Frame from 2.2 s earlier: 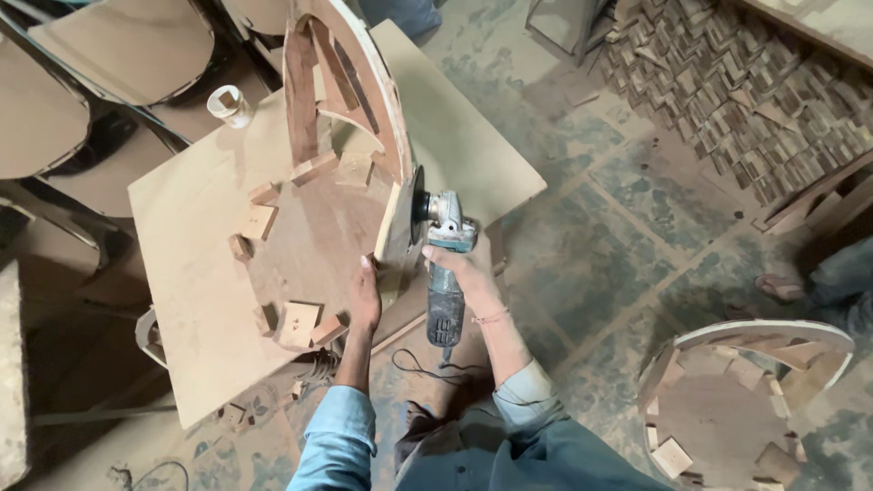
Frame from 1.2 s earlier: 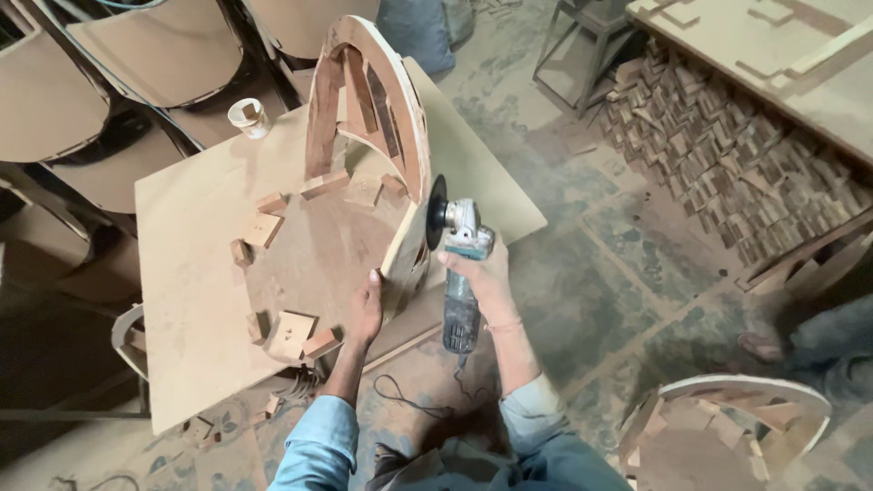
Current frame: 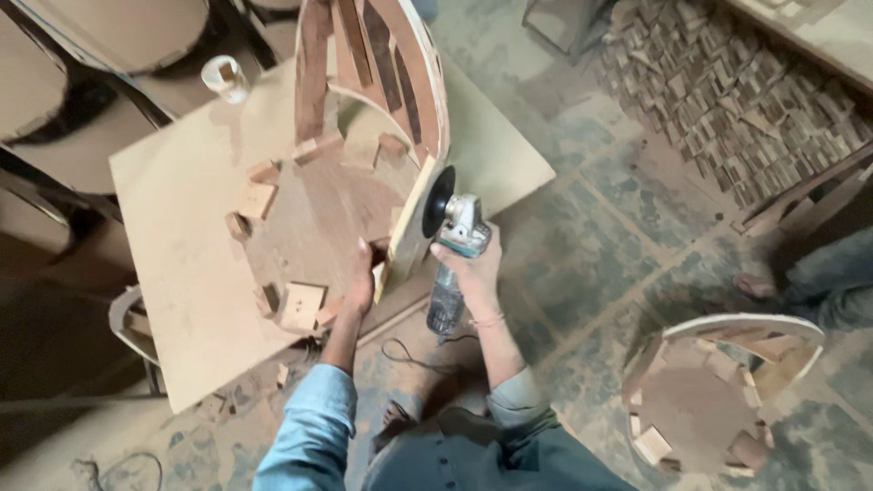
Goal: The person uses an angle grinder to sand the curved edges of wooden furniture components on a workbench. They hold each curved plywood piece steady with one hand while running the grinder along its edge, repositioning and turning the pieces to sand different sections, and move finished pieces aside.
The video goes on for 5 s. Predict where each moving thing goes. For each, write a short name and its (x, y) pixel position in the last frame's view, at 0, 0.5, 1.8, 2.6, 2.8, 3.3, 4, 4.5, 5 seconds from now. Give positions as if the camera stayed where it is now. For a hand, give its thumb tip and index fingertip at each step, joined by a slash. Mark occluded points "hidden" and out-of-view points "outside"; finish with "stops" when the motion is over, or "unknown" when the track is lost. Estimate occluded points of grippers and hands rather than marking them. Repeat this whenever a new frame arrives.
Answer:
angle grinder: (454, 252) (459, 286) (460, 238) (542, 225) (560, 207) outside outside outside (465, 163)
curved wooden chair frame: (348, 184) (345, 174) (325, 172) (343, 167) (361, 162) (359, 165) (382, 167) (378, 159) (366, 155)
left hand: (362, 238)/(396, 239) (359, 243)/(389, 241) (358, 254)/(370, 252) (389, 248)/(398, 245) (322, 247)/(319, 238) (271, 231)/(250, 214) (291, 238)/(272, 220) (289, 230)/(271, 211) (281, 226)/(262, 208)
right hand: (436, 247)/(467, 219) (437, 280)/(457, 257) (441, 232)/(452, 208) (512, 244)/(559, 215) (522, 229)/(595, 171) outside outside outside (424, 179)/(512, 132)

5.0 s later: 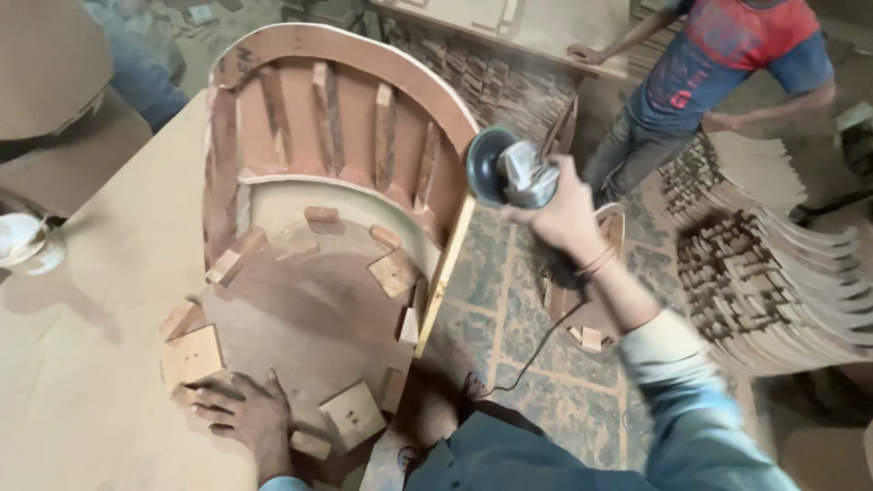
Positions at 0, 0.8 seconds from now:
angle grinder: (529, 188) (481, 342)
curved wooden chair frame: (321, 252) (314, 277)
left hand: (273, 369)/(230, 368) (331, 403)/(307, 392)
right hand: (502, 213)/(550, 157) (466, 358)/(498, 320)

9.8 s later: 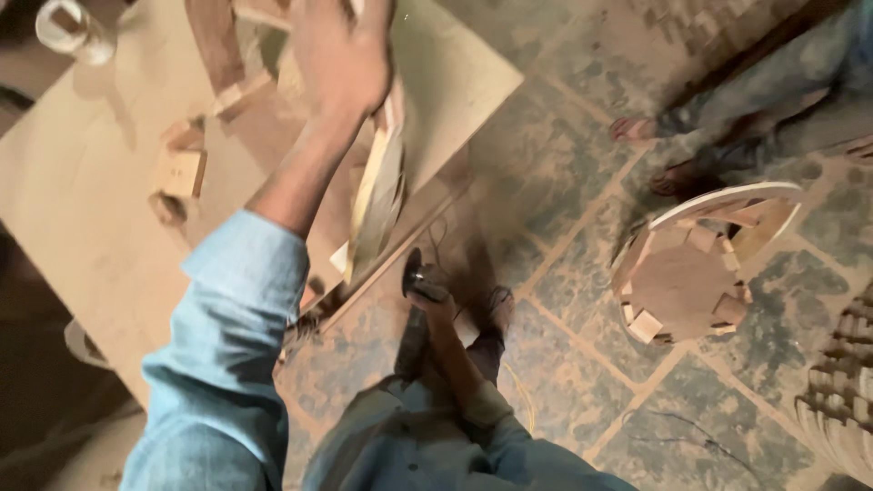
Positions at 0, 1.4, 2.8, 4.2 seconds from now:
angle grinder: (420, 307) (638, 295) (633, 399) (757, 476)
curved wooden chair frame: hidden (341, 145) (355, 126) hidden
curved wooden chair frame: (693, 266) (693, 266) (693, 266) (861, 237)
right hand: (406, 281)/(411, 273) (637, 264)/(645, 261) (611, 380)/(665, 388) (748, 449)/(748, 458)

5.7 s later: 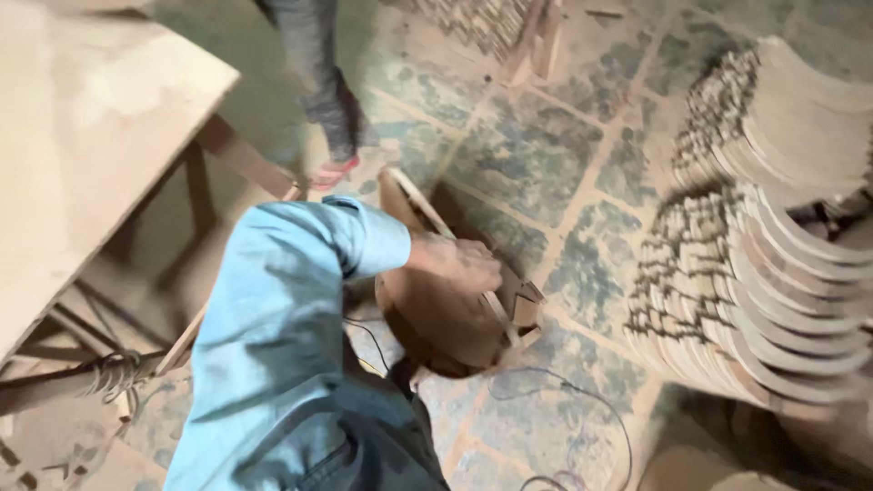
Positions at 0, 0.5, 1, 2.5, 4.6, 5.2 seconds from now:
angle grinder: hidden (513, 453) (393, 405) (89, 159) (163, 183) (90, 208)
curved wooden chair frame: (453, 289) (176, 308) hidden outside hidden outside
left hand: (488, 307)/(475, 288) (118, 256)/(34, 211) unknown
right hand: (528, 445)/(544, 448) (495, 444)/(517, 447) (376, 398)/(404, 387) (74, 165)/(83, 132) (132, 195)/(183, 163) (61, 213)/(88, 173)

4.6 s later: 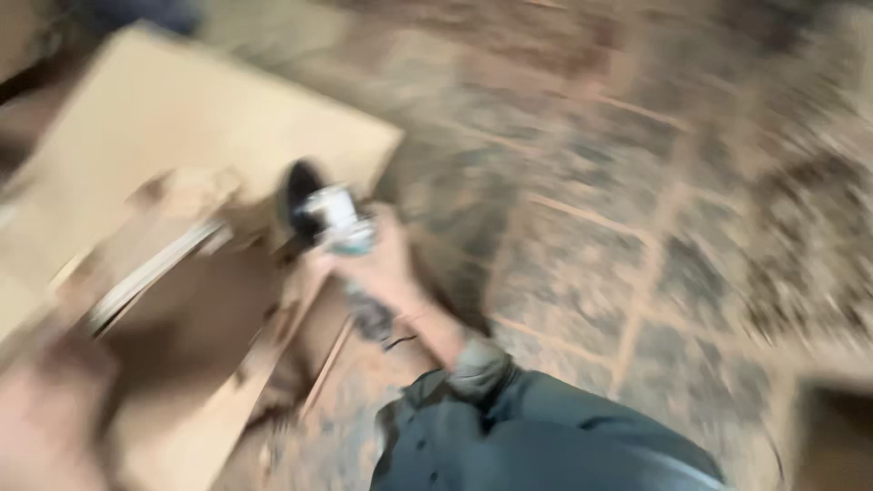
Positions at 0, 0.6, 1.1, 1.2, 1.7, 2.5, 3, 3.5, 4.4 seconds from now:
angle grinder: (344, 243) (276, 287) (277, 286) (273, 285) (268, 287) (265, 298) (257, 308) (271, 304) (258, 274)
curved wooden chair frame: hidden (56, 395) (62, 404) (61, 401) (50, 397) (58, 406) (42, 424) (51, 414) (36, 394)
right hand: (320, 263)/(356, 218) (251, 298)/(266, 249) (247, 300)/(269, 249) (248, 304)/(268, 252) (247, 301)/(258, 252) (240, 313)/(269, 261) (232, 322)/(265, 272) (240, 309)/(274, 263) (233, 284)/(253, 242)

